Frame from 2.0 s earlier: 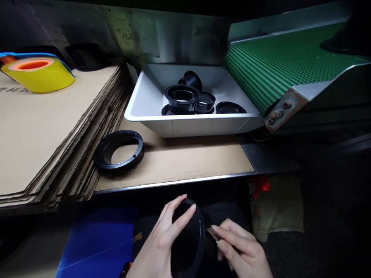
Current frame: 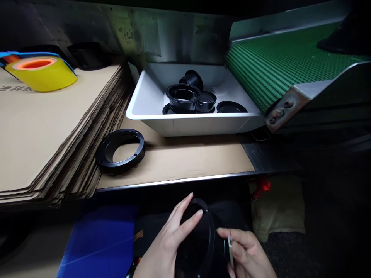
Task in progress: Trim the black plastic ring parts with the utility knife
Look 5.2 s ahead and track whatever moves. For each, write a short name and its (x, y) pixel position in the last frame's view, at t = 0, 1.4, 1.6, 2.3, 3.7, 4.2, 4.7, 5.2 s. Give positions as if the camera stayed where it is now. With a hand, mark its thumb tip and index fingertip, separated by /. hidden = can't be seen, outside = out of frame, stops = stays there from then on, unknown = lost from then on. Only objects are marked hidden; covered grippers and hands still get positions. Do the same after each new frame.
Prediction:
black plastic ring: (200, 241) (193, 229) stops
utility knife: (231, 252) hidden hidden (219, 237) hidden (219, 240) stops
left hand: (197, 246)/(204, 212) (205, 275)/(193, 201) (205, 276)/(193, 201) (206, 276)/(195, 202) (207, 269)/(194, 200) (209, 276)/(196, 204) (209, 277)/(197, 204) (209, 272)/(196, 202)

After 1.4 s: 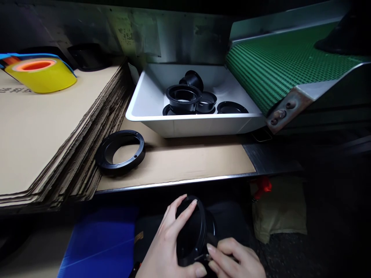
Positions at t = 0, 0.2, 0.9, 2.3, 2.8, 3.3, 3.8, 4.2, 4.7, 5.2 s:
utility knife: hidden hidden (220, 241) hidden (221, 244) (220, 246) stops

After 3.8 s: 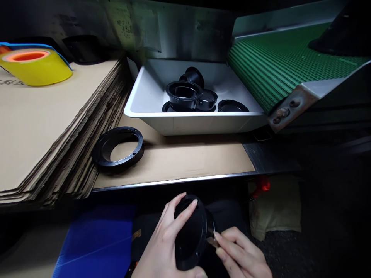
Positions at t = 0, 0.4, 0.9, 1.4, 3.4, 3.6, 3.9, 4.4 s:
black plastic ring: (194, 233) (194, 234) (194, 233) (194, 232) (202, 241) (202, 244) (196, 243) (193, 241)
utility knife: (218, 246) (217, 246) (217, 247) (216, 247) hidden (240, 239) (233, 238) (230, 235)

